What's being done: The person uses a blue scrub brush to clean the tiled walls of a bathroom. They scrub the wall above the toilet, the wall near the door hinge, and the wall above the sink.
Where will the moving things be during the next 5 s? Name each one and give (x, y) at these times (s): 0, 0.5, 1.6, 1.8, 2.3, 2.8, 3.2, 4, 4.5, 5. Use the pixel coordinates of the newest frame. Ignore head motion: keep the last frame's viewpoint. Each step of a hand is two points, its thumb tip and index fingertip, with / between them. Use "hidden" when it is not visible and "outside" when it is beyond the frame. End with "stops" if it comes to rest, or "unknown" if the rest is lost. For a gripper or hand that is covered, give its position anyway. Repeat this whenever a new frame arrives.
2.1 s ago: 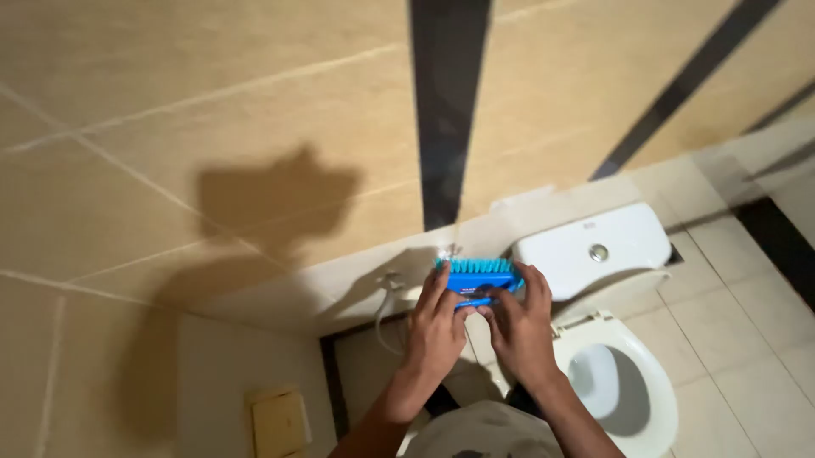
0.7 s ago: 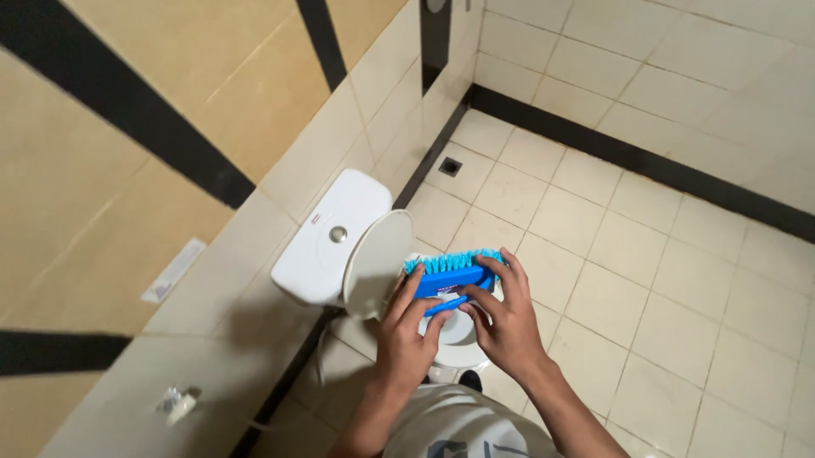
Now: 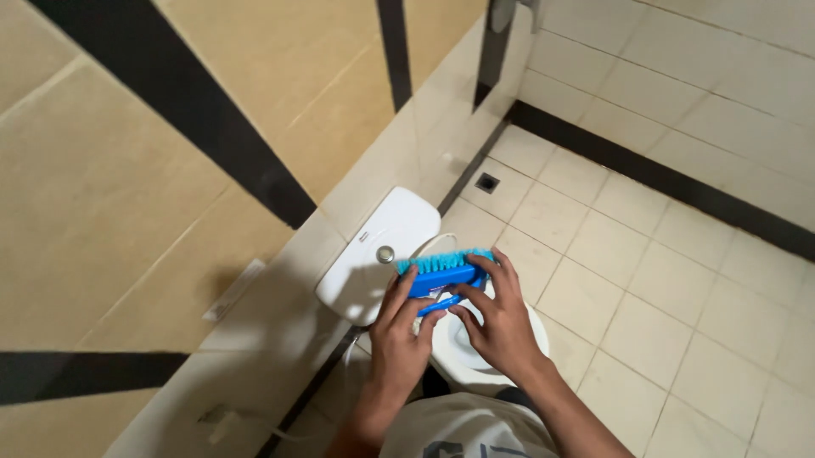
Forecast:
blue scrub brush: (444, 276) (392, 263) (307, 224) (304, 224) (291, 211) (276, 202) (290, 213) (312, 238) (304, 218) (277, 197)
left hand: (442, 311)/(431, 303) (408, 299)/(396, 295) (320, 257)/(314, 254) (319, 254)/(313, 249) (308, 242)/(301, 243) (294, 234)/(287, 234) (304, 243)/(300, 243) (328, 263)/(322, 262) (320, 249)/(312, 243) (296, 231)/(286, 225)
right hand: (453, 311)/(456, 288) (425, 278)/(409, 268) (334, 239)/(319, 229) (330, 238)/(319, 227) (320, 225)/(302, 213) (312, 216)/(283, 208) (321, 226)/(300, 223) (340, 246)/(327, 245) (336, 228)/(318, 226) (311, 211)/(292, 204)

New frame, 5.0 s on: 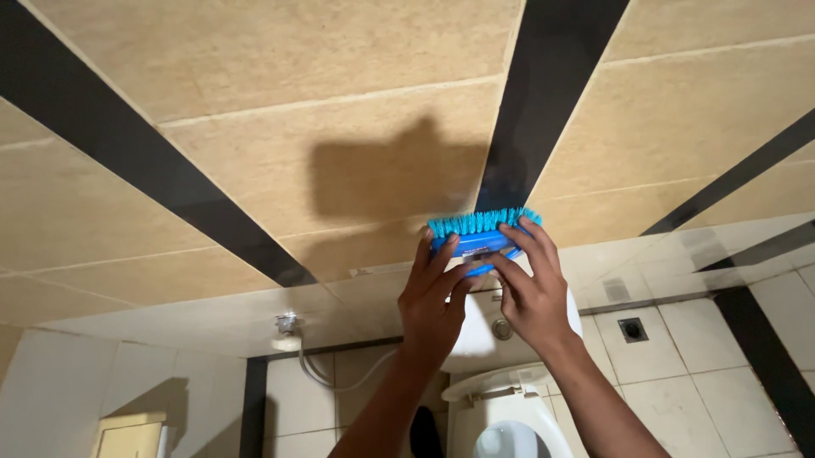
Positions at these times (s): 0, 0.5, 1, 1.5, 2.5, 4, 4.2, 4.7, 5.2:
blue scrub brush: (481, 238) (431, 239) (349, 254) (345, 275) outside outside outside outside outside
left hand: (470, 276)/(468, 266) (424, 280)/(415, 272) (341, 295)/(332, 284) (341, 313)/(332, 302) outside outside outside outside outside
right hand: (496, 271)/(489, 256) (444, 272)/(435, 260) (363, 287)/(349, 276) (362, 301)/(347, 290) outside outside outside outside outside

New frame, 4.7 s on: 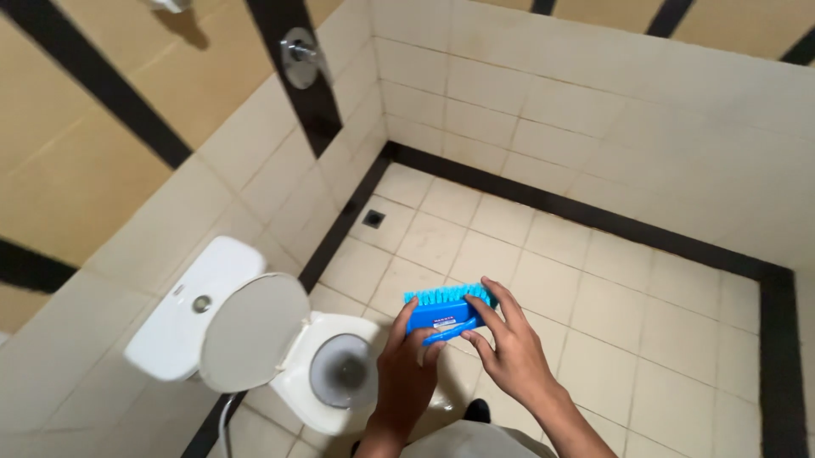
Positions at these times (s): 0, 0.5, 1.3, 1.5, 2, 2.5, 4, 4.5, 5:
blue scrub brush: (447, 312) (515, 290) (529, 201) (511, 180) (467, 153) (480, 119) (403, 40) (350, 36) (332, 5)
left hand: (439, 340)/(434, 335) (500, 318)/(503, 307) (510, 228)/(511, 218) (495, 205)/(494, 197) (458, 175)/(457, 163) (477, 138)/(472, 129) (407, 54)/(404, 46) (358, 52)/(352, 47) (341, 24)/(335, 16)
right hand: (464, 335)/(469, 297) (538, 324)/(542, 281) (544, 228)/(546, 206) (524, 206)/(527, 187) (477, 175)/(482, 145) (494, 140)/(492, 112) (421, 54)/(417, 38) (371, 41)/(366, 27) (350, 13)/outside

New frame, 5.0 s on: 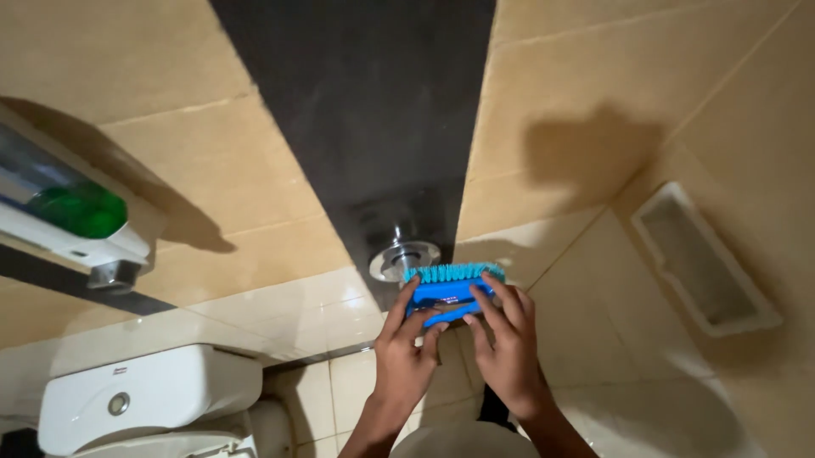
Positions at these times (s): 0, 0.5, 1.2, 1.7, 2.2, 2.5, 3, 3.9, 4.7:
blue scrub brush: (452, 289) (497, 228) (515, 205) (468, 212) (441, 219) (433, 232) (429, 234) (406, 227) (368, 243)
left hand: (439, 324)/(439, 309) (487, 264)/(484, 255) (509, 243)/(505, 236) (455, 251)/(454, 239) (429, 260)/(427, 250) (421, 270)/(422, 262) (420, 274)/(419, 263) (394, 267)/(393, 255) (355, 284)/(353, 271)
right hand: (470, 317)/(472, 287) (522, 256)/(516, 237) (535, 228)/(535, 212) (486, 239)/(485, 220) (468, 245)/(453, 215) (463, 257)/(446, 220) (455, 259)/(443, 225) (430, 251)/(420, 219) (391, 269)/(379, 237)

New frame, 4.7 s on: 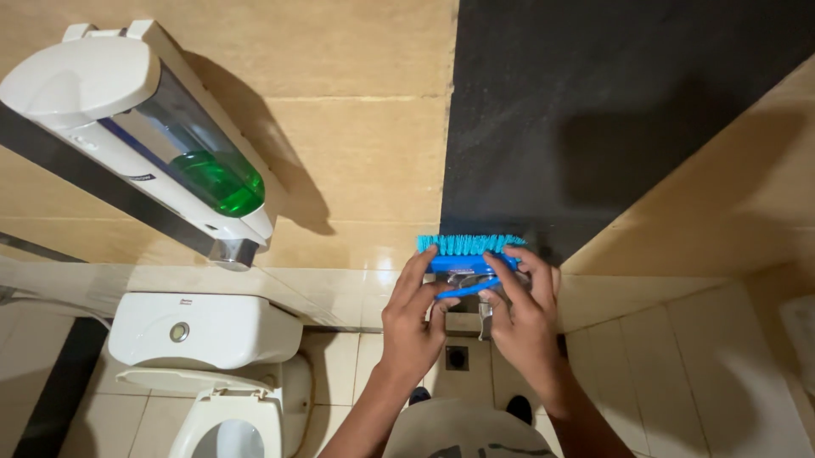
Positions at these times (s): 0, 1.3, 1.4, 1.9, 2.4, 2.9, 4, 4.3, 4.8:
blue scrub brush: (470, 261) (489, 255) (498, 255) (567, 258) (621, 262) (606, 274) (615, 268) (635, 258) (625, 262)
left hand: (444, 300)/(448, 287) (463, 294)/(470, 281) (473, 295)/(482, 281) (543, 296)/(550, 286) (601, 300)/(604, 290) (582, 310)/(589, 298) (593, 305)/(600, 295) (611, 297)/(627, 279) (596, 304)/(617, 277)
right hand: (486, 294)/(486, 259) (506, 289)/(509, 254) (516, 289)/(520, 254) (582, 289)/(593, 256) (638, 295)/(650, 259) (624, 303)/(627, 271) (631, 301)/(641, 264) (646, 292)/(665, 256) (624, 301)/(650, 254)

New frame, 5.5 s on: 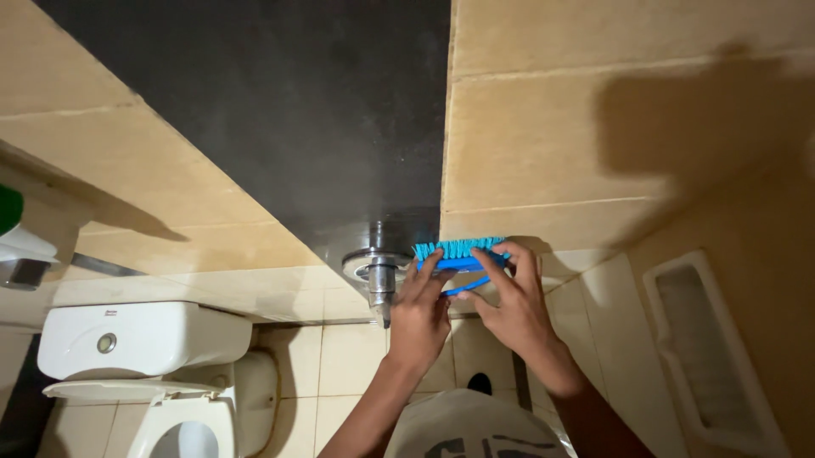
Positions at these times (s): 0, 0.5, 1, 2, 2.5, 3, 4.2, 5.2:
blue scrub brush: (461, 261) (461, 262) (467, 250) (515, 239) (513, 254) (505, 260) (549, 231) (535, 259)
left hand: (444, 298)/(451, 270) (442, 299)/(453, 284) (449, 287)/(456, 272) (493, 281)/(504, 266) (496, 290)/(501, 279) (486, 294)/(491, 287) (525, 273)/(536, 260) (517, 296)/(523, 286)
right hand: (464, 295)/(476, 252) (465, 295)/(478, 256) (469, 284)/(489, 241) (513, 276)/(537, 232) (513, 283)/(531, 246) (506, 290)/(523, 252) (548, 266)/(574, 225) (537, 289)/(553, 252)

